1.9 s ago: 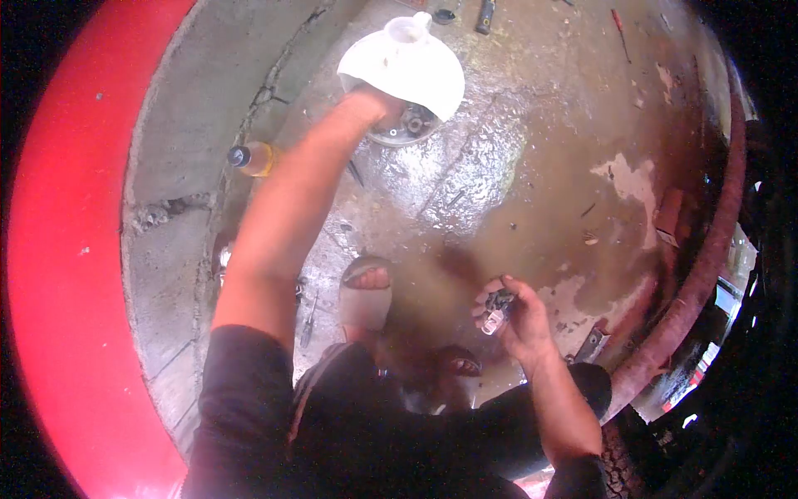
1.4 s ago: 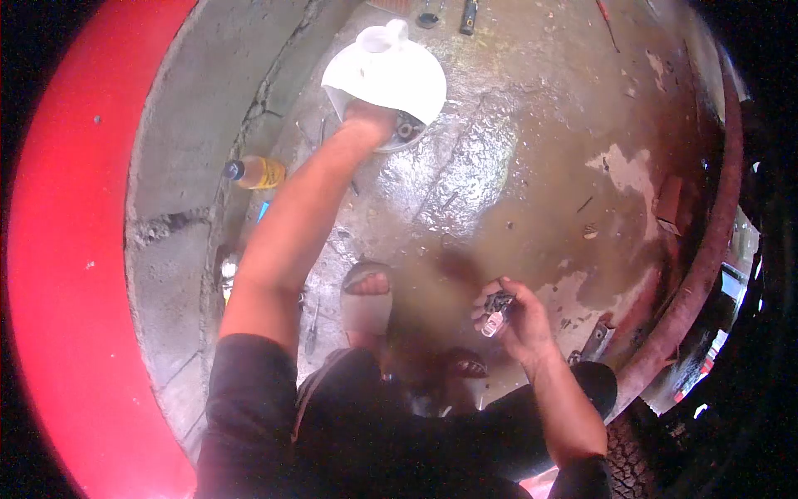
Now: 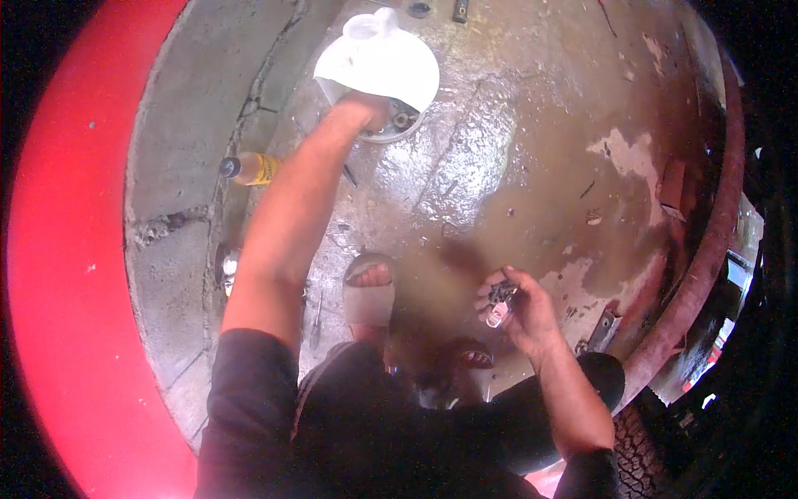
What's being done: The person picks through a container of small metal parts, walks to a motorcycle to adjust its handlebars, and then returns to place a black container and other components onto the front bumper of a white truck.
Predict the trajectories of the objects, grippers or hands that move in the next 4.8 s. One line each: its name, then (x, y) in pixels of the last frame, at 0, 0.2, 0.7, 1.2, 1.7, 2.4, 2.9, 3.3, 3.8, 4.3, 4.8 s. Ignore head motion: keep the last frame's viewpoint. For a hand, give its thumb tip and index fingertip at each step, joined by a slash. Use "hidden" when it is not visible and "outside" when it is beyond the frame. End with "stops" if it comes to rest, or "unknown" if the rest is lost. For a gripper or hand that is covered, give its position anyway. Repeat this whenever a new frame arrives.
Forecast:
left hand: (384, 94)/(387, 75) (394, 81)/(399, 59) (381, 94)/(389, 80) (501, 320)/(511, 307) (379, 118)/(385, 111) (402, 87)/(408, 77) (405, 87)/(415, 69) (397, 80)/(410, 56) (405, 56)/(404, 36) (392, 70)/(391, 64) (390, 94)/(388, 88)

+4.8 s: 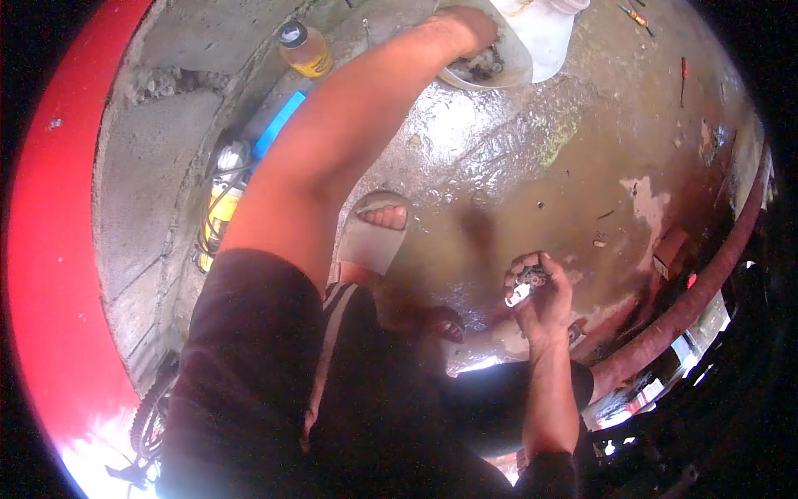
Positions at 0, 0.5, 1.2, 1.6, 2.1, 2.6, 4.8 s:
left hand: (484, 45)/(480, 38) (479, 56)/(480, 49) (510, 27)/(494, 9) (532, 32)/(517, 7) (524, 45)/(515, 23) (512, 276)/(523, 266) outside
right hand: (549, 252)/(530, 259) (548, 250)/(528, 258) (549, 257)/(530, 265) (553, 258)/(533, 269) (554, 257)/(535, 262) (530, 248)/(509, 250) outside

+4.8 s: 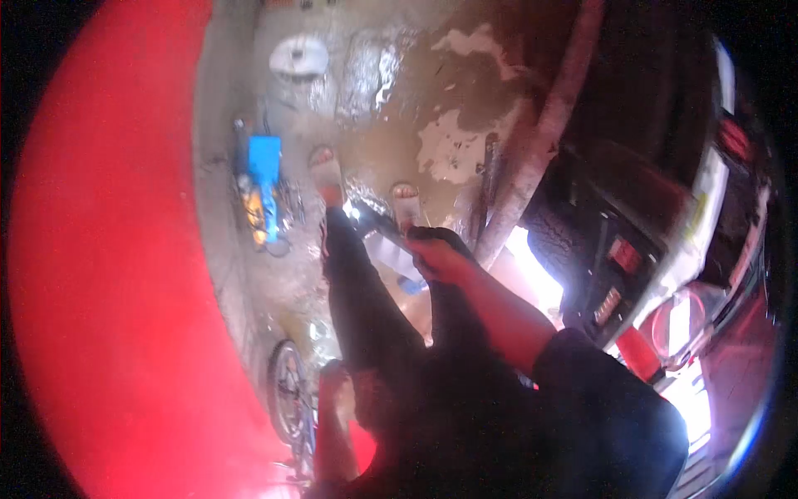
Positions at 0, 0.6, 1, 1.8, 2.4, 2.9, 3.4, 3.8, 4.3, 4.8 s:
handful of small metal nuts, bolts and brackets: hidden (543, 324) (573, 314) hidden hidden hidden hidden hidden hidden hidden
left hand: (341, 364)/(345, 367) (258, 346)/(260, 335) (265, 304)/(270, 298) outside unknown
right hand: (408, 235)/(419, 254) (550, 287)/(545, 319) (587, 271)/(579, 306) unknown

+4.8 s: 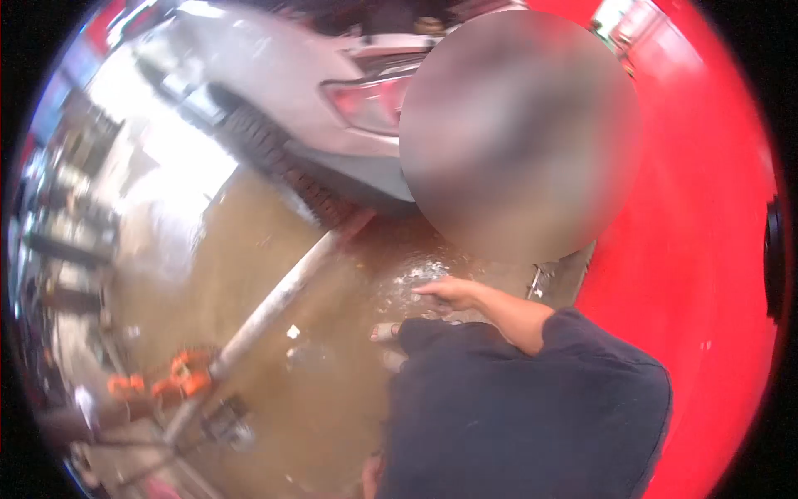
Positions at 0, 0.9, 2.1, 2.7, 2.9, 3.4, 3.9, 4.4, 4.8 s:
handful of small metal nuts, bolts and brackets: hidden (565, 265) (563, 251) (564, 253) (558, 248) (466, 255) (325, 275) (208, 225) (190, 199)
bunch of long metal bolts: hidden (530, 152) (516, 158) (513, 158) (517, 164) (452, 277) (345, 306) (207, 322) (153, 286)
left hand: (379, 448)/(376, 448) (527, 155)/(530, 145) (510, 158)/(508, 147) (512, 161)/(507, 152) (527, 175)/(515, 163) (466, 293)/(456, 283) (348, 318)/(343, 311) (207, 319)/(209, 319) (150, 276)/(156, 277)
right hand: (415, 288)/(426, 297) (563, 249)/(563, 257) (558, 232)/(557, 240) (560, 234)/(559, 241) (556, 231)/(553, 238) (457, 224)/(461, 241) (305, 255)/(316, 268) (199, 213)/(205, 220) (184, 187)/(184, 195)

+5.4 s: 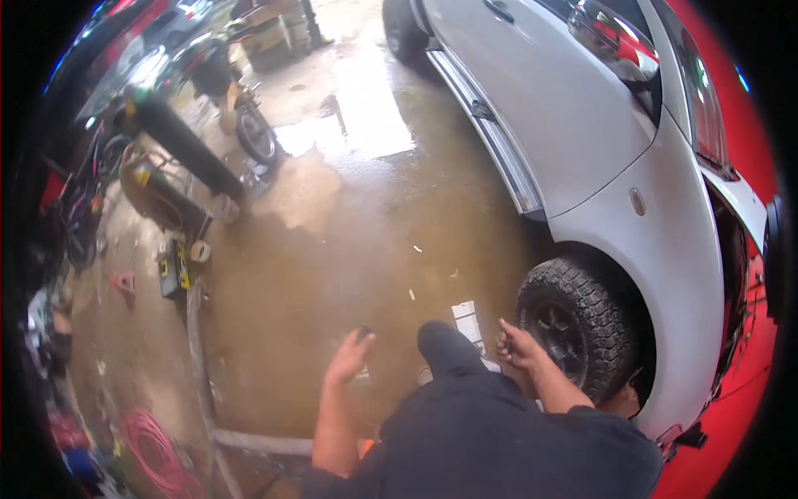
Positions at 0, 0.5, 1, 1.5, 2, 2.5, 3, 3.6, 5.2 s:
handful of small metal nuts, bolts and brackets: (510, 344) (406, 198) (368, 134) (346, 66) (334, 29) (304, 21) (263, 23) (241, 38) hidden
bunch of long metal bolts: (364, 333) (299, 385) (262, 237) (264, 89) (261, 103) (248, 78) (238, 59) hidden hidden
left hand: (372, 335)/(369, 334) (301, 372)/(302, 386) (265, 236)/(265, 246) (264, 85)/(261, 92) (263, 98)/(260, 106) (273, 64)/(274, 70) (238, 58)/(241, 59) (222, 85)/(223, 90) (314, 39)/(319, 43)
right hand: (502, 317)/(506, 336) (396, 183)/(403, 192) (361, 123)/(365, 128) (364, 106)/(366, 113) (333, 24)/(333, 27) (298, 23)/(300, 22) (254, 27)/(259, 25) (234, 43)/(239, 40) (232, 74)/(239, 73)

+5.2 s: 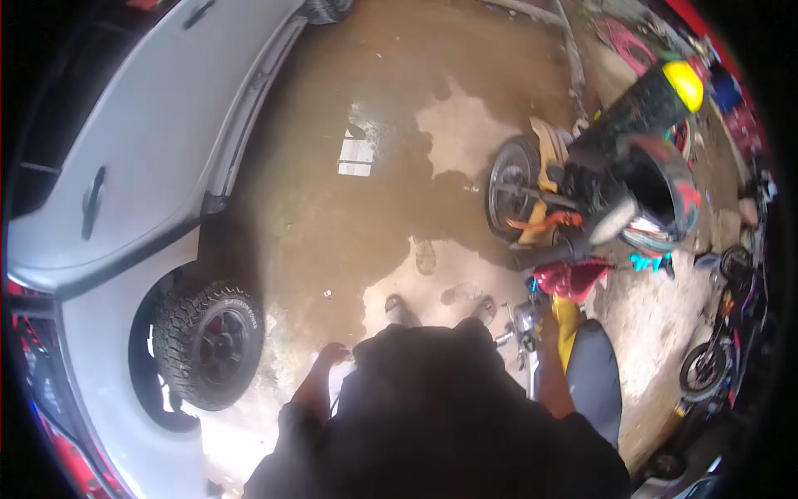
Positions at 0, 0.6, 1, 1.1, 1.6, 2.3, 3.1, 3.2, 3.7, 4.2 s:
left hand: (352, 351)/(347, 344) (313, 130)/(304, 125) (361, 88)/(352, 79) (354, 81)/(353, 87) outside outside outside outside outside/(356, 2) outside
right hand: (557, 306)/(543, 298) (361, 116)/(334, 133) (389, 30)/(359, 39) outside (456, 59)/(459, 63) outside outside outside outside outside

